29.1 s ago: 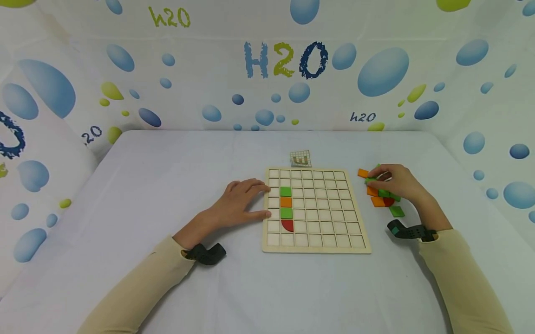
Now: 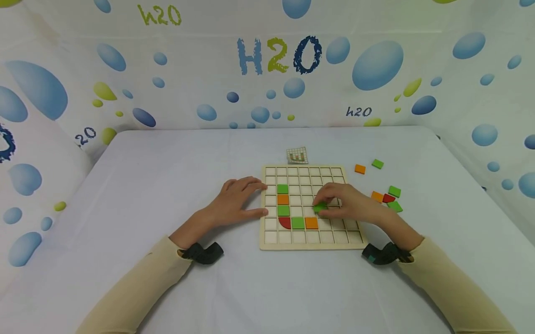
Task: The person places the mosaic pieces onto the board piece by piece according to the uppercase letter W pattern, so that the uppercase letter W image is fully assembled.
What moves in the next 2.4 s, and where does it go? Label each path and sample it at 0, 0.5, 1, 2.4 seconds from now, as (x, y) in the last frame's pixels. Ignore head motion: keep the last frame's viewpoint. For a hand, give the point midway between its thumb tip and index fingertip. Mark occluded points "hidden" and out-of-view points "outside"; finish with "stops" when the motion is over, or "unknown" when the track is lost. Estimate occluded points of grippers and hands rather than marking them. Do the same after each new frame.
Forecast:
green square tile: (320, 208) (313, 209) stops

